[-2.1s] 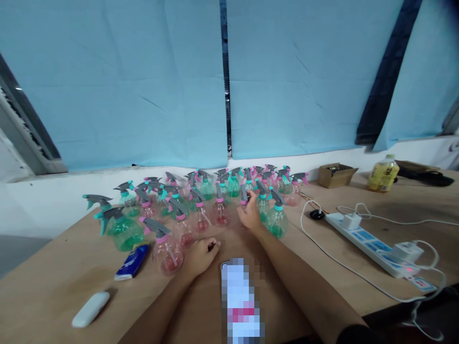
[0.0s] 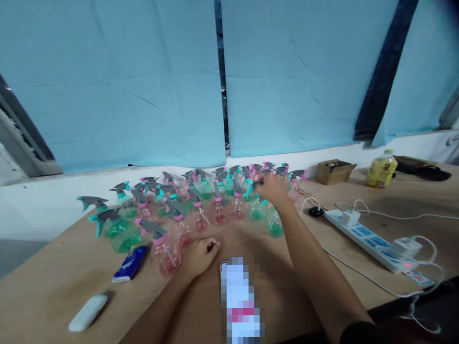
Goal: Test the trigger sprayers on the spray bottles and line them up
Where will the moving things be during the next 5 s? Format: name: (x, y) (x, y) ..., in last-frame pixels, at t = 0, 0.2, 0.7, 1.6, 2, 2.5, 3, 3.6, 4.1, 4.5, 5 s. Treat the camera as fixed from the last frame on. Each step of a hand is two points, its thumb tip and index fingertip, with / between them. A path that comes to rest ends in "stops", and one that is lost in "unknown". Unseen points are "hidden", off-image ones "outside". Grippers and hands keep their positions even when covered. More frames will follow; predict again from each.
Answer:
green spray bottle: (257, 203) (254, 204) (246, 204) (228, 228) (229, 229) (230, 228) (230, 229) (231, 229) (247, 224) (250, 218) (253, 212)
right hand: (260, 186)/(259, 185) (258, 184)/(255, 184) (248, 187)/(244, 186) (219, 213)/(215, 207) (222, 216)/(214, 212) (223, 215)/(216, 211) (223, 216)/(216, 211) (223, 215)/(216, 212) (241, 222)/(247, 196) (245, 223)/(252, 206) (249, 224)/(260, 204)

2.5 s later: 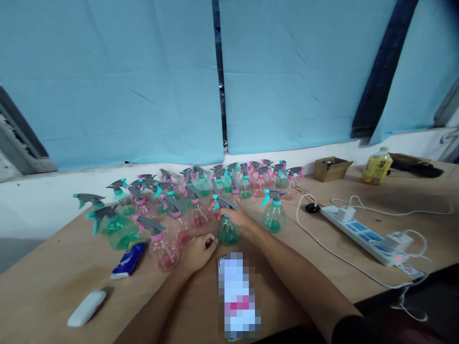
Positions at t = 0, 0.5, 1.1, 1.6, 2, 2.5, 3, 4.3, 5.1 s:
green spray bottle: (227, 225) (228, 225) (228, 225) (244, 220) (247, 214) (250, 208) (255, 202) stops
green spray bottle: (274, 213) (274, 213) (274, 213) (274, 213) (274, 213) (274, 213) (274, 213) (258, 229) (230, 230)
right hand: (220, 212)/(213, 208) (221, 213)/(214, 208) (220, 211)/(214, 209) (239, 218)/(245, 193) (243, 219)/(249, 202) (247, 220)/(257, 201) (249, 214)/(263, 195) (251, 213)/(245, 209) (221, 219)/(211, 213)

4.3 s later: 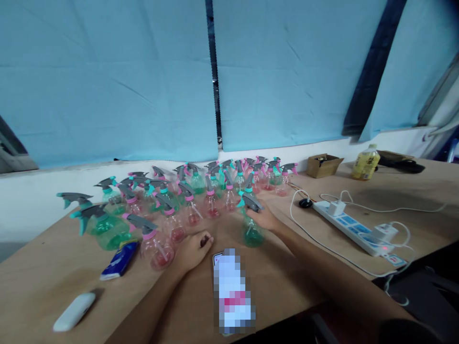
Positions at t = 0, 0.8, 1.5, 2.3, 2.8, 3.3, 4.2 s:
green spray bottle: (252, 226) (224, 227) (224, 228) (224, 229) (225, 227) (260, 217) (270, 207)
right hand: (245, 210)/(240, 206) (215, 216)/(205, 211) (216, 216)/(205, 212) (216, 218)/(205, 213) (217, 214)/(210, 206) (259, 210)/(259, 197) (242, 229)/(238, 229)

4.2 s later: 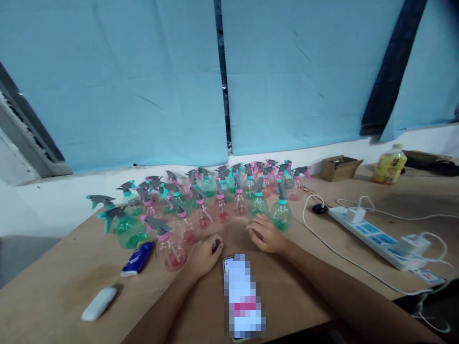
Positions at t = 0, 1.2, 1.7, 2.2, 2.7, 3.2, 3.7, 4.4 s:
pink spray bottle: (171, 247) hidden hidden (229, 222) (237, 224) stops
right hand: (253, 232)/(248, 232) (252, 237)/(245, 237) (242, 237)/(235, 228) (223, 210)/(220, 201) (230, 214)/(224, 212) stops

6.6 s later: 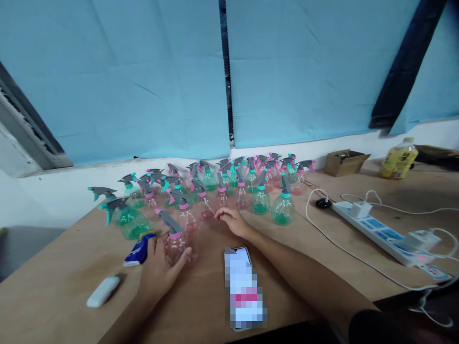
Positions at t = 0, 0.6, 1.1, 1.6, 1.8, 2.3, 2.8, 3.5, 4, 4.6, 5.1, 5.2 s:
pink spray bottle: (178, 246) (159, 243) stops
pink spray bottle: (187, 216) (187, 216) (187, 216) (185, 216) (192, 221) (226, 217) (236, 222) (236, 222) (234, 223) stops
left hand: (185, 250)/(172, 233) (164, 252)/(157, 248) (201, 223)/(192, 212) (202, 217)/(192, 204) (211, 224)/(202, 207) (232, 227)/(238, 223) (221, 231)/(219, 237) (221, 236)/(219, 239) stops
right hand: (222, 217)/(216, 219) (223, 214)/(217, 218) (224, 215)/(220, 220) (223, 215)/(219, 221) (222, 215)/(216, 214) (222, 205)/(218, 196) (228, 209)/(220, 207) (229, 210)/(225, 211) (227, 210)/(222, 211) (226, 211)/(219, 209) (225, 210)/(220, 210) (223, 209)/(218, 208)

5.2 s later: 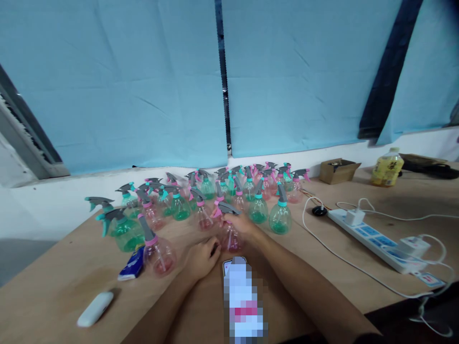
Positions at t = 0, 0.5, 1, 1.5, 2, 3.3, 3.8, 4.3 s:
pink spray bottle: (232, 234) (217, 232) (193, 236) (184, 234) stops
pink spray bottle: (204, 214) (204, 214) (204, 214) (204, 214) (201, 214) (232, 231) stops
left hand: (219, 247)/(218, 250) (219, 252)/(222, 250) (220, 258)/(227, 255) (220, 253)/(228, 248) (207, 239)/(206, 239) (223, 244)/(211, 254) (223, 243)/(213, 254) (224, 245)/(216, 257)
right hand: (222, 218)/(217, 217) (217, 220)/(209, 222) (195, 233)/(190, 226) (197, 205)/(191, 199) (203, 204)/(196, 197) (226, 220)/(218, 219) (228, 220)/(219, 219) (230, 218)/(223, 218)

